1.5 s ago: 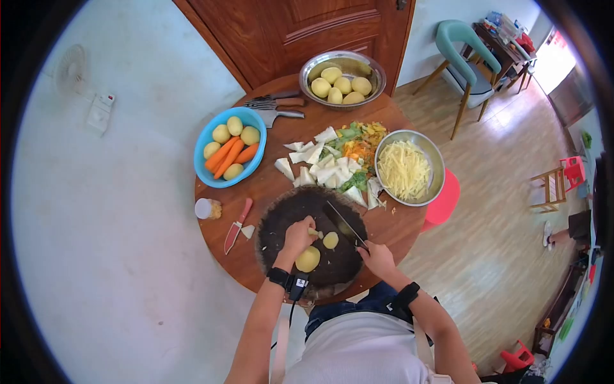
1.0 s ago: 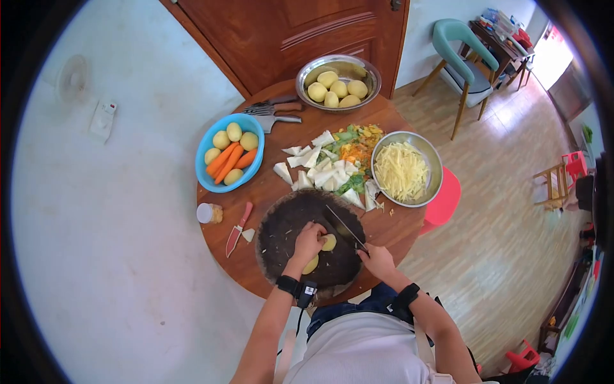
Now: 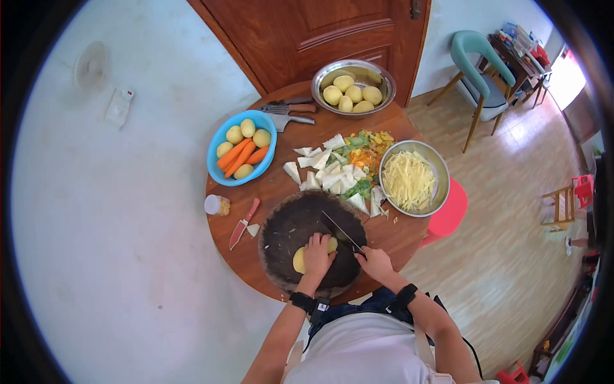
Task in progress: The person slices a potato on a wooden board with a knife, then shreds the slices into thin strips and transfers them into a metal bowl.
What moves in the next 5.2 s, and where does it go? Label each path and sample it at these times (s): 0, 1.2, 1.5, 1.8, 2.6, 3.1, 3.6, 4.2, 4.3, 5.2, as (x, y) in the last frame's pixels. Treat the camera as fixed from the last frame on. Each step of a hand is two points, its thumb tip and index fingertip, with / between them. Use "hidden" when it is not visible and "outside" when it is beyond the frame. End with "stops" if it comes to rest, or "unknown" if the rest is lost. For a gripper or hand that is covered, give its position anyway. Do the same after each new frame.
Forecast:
kitchen cleaver: (342, 232) (327, 245) (323, 243) (319, 233) (317, 227) (318, 225) (318, 227) (321, 233) stops
left hand: (335, 255)/(330, 238) (330, 250)/(326, 248) (329, 249)/(326, 248) (330, 247)/(326, 247) (327, 248)/(323, 248) (324, 248)/(320, 249) stops
right hand: (357, 256)/(363, 256) (348, 264)/(352, 261) (346, 261)/(350, 258) (337, 248)/(345, 248) (330, 246)/(338, 248) (332, 244)/(342, 247) (332, 248)/(341, 251) (336, 254)/(345, 256) stops

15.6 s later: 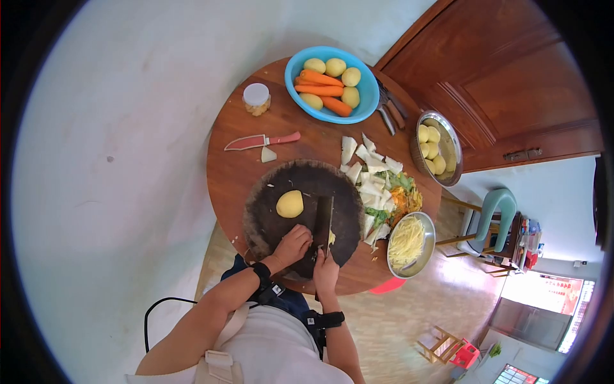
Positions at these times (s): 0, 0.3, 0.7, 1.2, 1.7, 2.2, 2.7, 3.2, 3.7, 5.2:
kitchen cleaver: (323, 223) (323, 224) (322, 223) (341, 223) (334, 227) (328, 231) (349, 227) (321, 224) (318, 233) (318, 241)
large peeled potato piece: (290, 204) (290, 204) (290, 204) (290, 204) (290, 209) (278, 205) (315, 236) (307, 233) (302, 232) (301, 232)
left hand: (308, 243)/(307, 241) (306, 245)/(306, 242) (306, 244)/(307, 242) (322, 246)/(323, 240) (298, 222)/(294, 196) (288, 218)/(282, 192) (318, 249)/(324, 226) (311, 241)/(313, 226) (307, 234)/(307, 231) (309, 234)/(307, 230)
right hand: (320, 251)/(323, 254) (322, 253)/(321, 255) (319, 251)/(320, 255) (336, 252)/(337, 255) (335, 255)/(336, 259) (330, 258)/(330, 262) (346, 254)/(346, 259) (327, 253)/(330, 257) (327, 265)/(331, 268) (329, 272)/(333, 275)

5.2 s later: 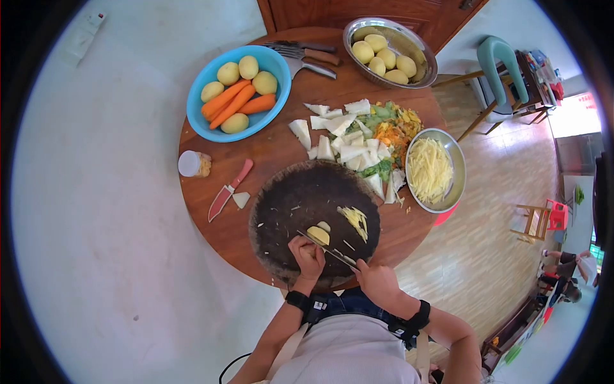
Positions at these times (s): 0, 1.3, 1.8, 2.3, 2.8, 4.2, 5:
kitchen cleaver: (328, 250) (320, 247) (311, 241) (305, 227) (350, 211) (342, 217) (330, 215)
large peeled potato piece: (311, 248) (310, 249) (311, 248) (313, 247) (277, 235) stops
thin-cut potato slices: (319, 233) (319, 233) (319, 233) (319, 233) (319, 233) (338, 226) (337, 223)
left hand: (319, 245)/(313, 245) (318, 246)/(312, 246) (319, 245)/(312, 246) (324, 243)/(315, 243) (324, 240)/(319, 225) (341, 234)/(338, 233) (338, 230)/(336, 231)
right hand: (355, 271)/(363, 271) (352, 269)/(352, 265) (345, 261)/(343, 256) (336, 247)/(339, 243) (364, 244)/(366, 241) (364, 248)/(367, 244) (350, 241)/(355, 240)

